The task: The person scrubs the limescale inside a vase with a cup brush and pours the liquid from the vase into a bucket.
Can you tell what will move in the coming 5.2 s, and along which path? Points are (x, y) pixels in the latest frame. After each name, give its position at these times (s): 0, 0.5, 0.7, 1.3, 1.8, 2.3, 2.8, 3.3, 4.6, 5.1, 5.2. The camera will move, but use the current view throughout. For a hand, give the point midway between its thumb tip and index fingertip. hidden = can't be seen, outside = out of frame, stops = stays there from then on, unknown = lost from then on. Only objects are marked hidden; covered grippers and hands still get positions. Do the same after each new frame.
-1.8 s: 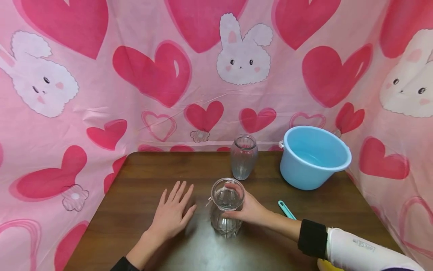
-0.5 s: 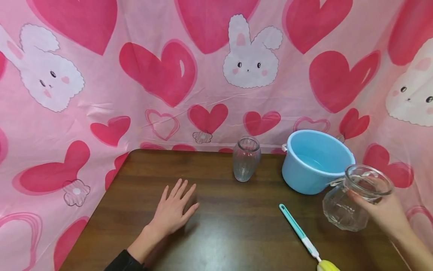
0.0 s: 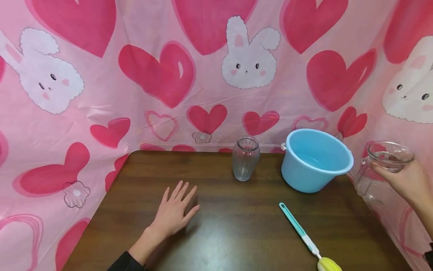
clear flared glass vase with ribbon: (381, 173) (370, 143) (372, 142) (369, 138) (376, 154) (346, 186) (274, 198) (223, 181) (217, 161) stops
right hand: (377, 158) (358, 143) (351, 144) (344, 156) (353, 155) (341, 173) (270, 188) (221, 170) (217, 153) (240, 182) (247, 184)

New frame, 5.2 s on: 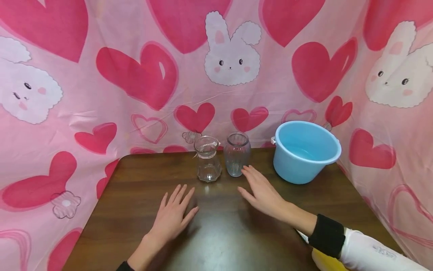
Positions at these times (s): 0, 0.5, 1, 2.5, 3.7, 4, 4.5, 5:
ribbed grey glass vase: (237, 154) (237, 154) (237, 154) (237, 161) (225, 201) stops
right hand: (237, 181) (256, 180) (258, 182) (262, 185) (257, 189) stops

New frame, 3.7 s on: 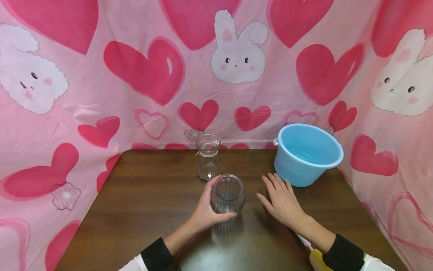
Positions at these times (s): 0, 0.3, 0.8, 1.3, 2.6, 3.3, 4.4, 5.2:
teal cup brush with yellow sponge: (304, 240) (304, 240) (304, 240) (304, 240) (304, 240) (298, 232) (268, 171) (234, 155)
left hand: (226, 196) (226, 196) (225, 197) (225, 197) (188, 179) (178, 187) (183, 189) (182, 189)

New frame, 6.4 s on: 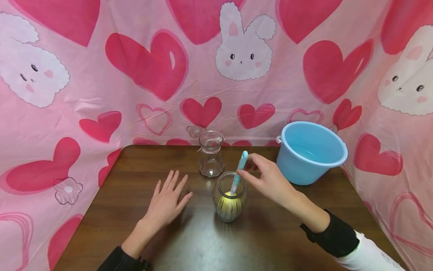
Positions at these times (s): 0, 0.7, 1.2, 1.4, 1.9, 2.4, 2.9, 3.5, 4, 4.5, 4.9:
teal cup brush with yellow sponge: (235, 184) (235, 185) (235, 185) (235, 185) (235, 185) (235, 185) (235, 185) (233, 186) (244, 178) (235, 181) (237, 182)
left hand: (185, 187) (185, 185) (187, 187) (188, 188) (203, 186) (229, 186) (233, 191) stops
right hand: (236, 171) (269, 168) (274, 181) (273, 180) (272, 180) (272, 178) (258, 163) (231, 165) (263, 160) (243, 162) (249, 163)

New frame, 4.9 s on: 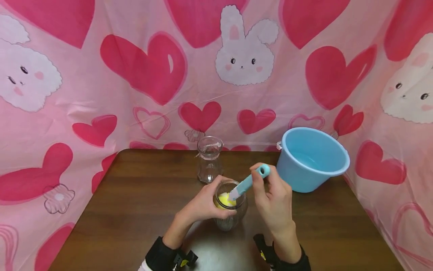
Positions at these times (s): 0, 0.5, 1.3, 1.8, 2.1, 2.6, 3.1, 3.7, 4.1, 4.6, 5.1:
right hand: (251, 173) (265, 177) (245, 180) (258, 184) (241, 177) (242, 177) (260, 172) (248, 173) (239, 170) (249, 164) (243, 161)

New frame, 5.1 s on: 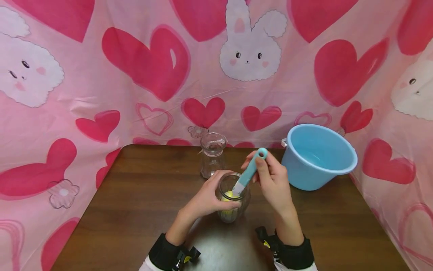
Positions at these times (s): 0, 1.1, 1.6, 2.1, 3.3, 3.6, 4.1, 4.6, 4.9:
teal cup brush with yellow sponge: (239, 187) (234, 191) (237, 189) (244, 188) (237, 185) (247, 181) (250, 182) (255, 178) (247, 179)
right hand: (247, 160) (228, 180) (231, 182) (245, 184) (246, 175) (269, 172) (273, 173) (281, 163) (271, 160)

